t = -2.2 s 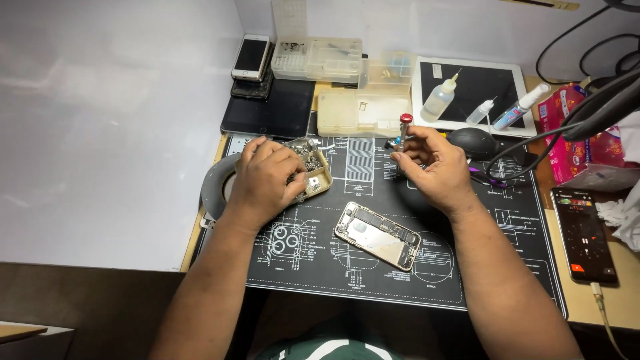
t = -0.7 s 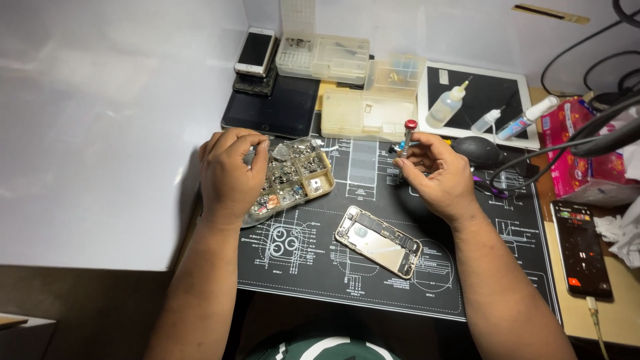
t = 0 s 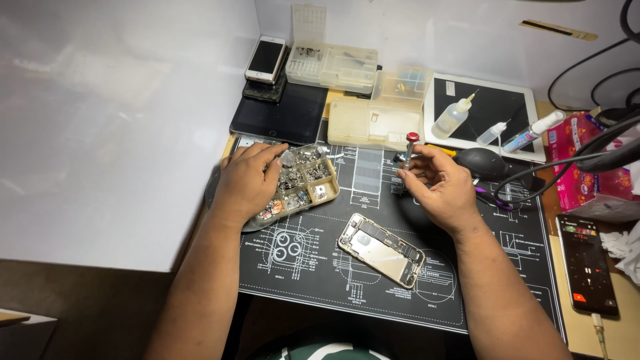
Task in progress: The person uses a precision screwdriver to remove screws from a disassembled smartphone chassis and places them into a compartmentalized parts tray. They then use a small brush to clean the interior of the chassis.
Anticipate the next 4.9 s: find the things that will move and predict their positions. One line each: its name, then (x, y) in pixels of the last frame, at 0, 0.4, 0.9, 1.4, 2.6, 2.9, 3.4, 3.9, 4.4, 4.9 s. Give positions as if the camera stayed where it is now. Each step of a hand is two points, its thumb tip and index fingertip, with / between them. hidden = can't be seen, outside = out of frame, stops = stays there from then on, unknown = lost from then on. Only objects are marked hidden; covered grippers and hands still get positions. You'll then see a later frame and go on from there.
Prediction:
red-capped precision screwdriver: (409, 153) (406, 154) (408, 154) (409, 153) (414, 151) (418, 151) (396, 170) (390, 177) (384, 183) (387, 184)
left hand: (279, 160)/(284, 150) (280, 163)/(282, 160) (273, 147)/(271, 153) (278, 154)/(276, 160) (281, 158)/(275, 159) (284, 164)/(284, 157) (281, 164)/(280, 161) (276, 155)/(279, 156) (285, 157)/(285, 162) (340, 213)/(339, 207)
right hand: (407, 174)/(413, 149) (405, 175)/(412, 150) (406, 174)/(414, 149) (406, 175)/(412, 150) (409, 172)/(418, 147) (413, 170)/(420, 150) (398, 191)/(397, 166) (396, 199)/(400, 179) (391, 202)/(394, 190) (394, 204)/(396, 194)

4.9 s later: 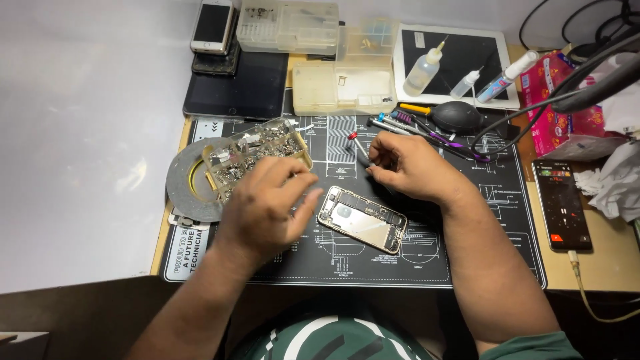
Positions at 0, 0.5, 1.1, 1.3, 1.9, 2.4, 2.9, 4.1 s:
red-capped precision screwdriver: (362, 150) (363, 152) (362, 153) (359, 154) (364, 146) (361, 157) (358, 158) (351, 161)
open gold smartphone chassis: (362, 220) (363, 220) (363, 220) (364, 221) (357, 206) (356, 203) (356, 205) (368, 214)
left hand: (315, 188)/(313, 182) (346, 227)/(341, 188) (344, 235)/(344, 182) (346, 237)/(348, 187) (345, 228)/(328, 174) (341, 224)/(346, 195) (339, 224)/(344, 194) (343, 238)/(344, 198)

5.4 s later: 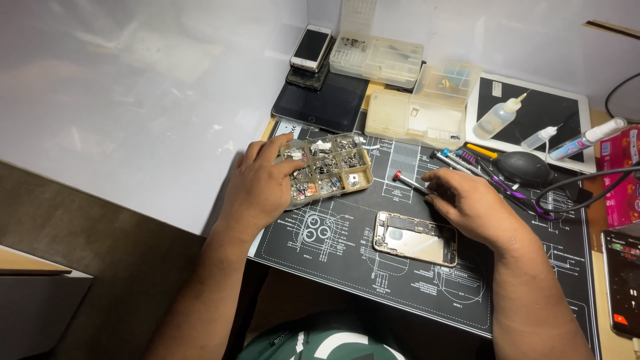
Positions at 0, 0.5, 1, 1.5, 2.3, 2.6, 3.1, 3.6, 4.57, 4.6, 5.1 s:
left hand: (277, 176)/(303, 165) (279, 173)/(303, 173) (278, 173)/(300, 169) (272, 170)/(290, 170) (276, 177)/(304, 172) (280, 172)/(298, 180) (284, 176)/(302, 178) (288, 182)/(296, 188) (295, 178)/(293, 188) stops

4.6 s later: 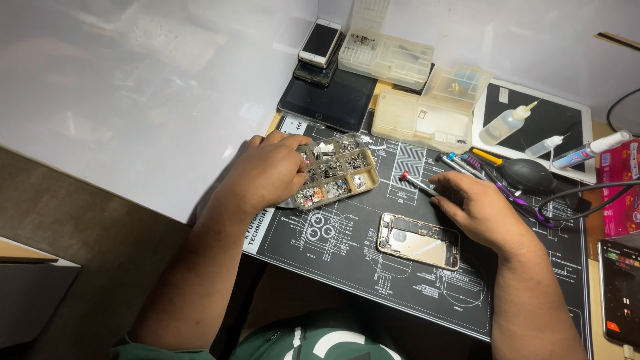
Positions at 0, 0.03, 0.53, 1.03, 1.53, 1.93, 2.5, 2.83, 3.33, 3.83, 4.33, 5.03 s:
left hand: (301, 173)/(298, 183) (302, 174)/(298, 182) (298, 172)/(298, 179) (295, 178)/(292, 188) (302, 170)/(298, 167) (304, 177)/(301, 179) (306, 178)/(305, 175) (313, 175)/(309, 182) (307, 168)/(310, 173) (310, 182)/(308, 175) (308, 166)/(306, 170) (306, 167)/(305, 173)

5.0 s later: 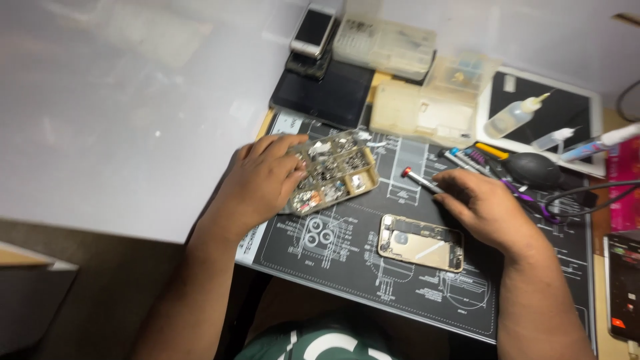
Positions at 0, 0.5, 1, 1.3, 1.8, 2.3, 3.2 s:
left hand: (301, 173)/(300, 179) (294, 170)/(294, 167) (294, 173)/(302, 168) (298, 173)/(297, 169) (291, 170)/(302, 166) (302, 177)/(297, 179) (291, 167)/(292, 174)

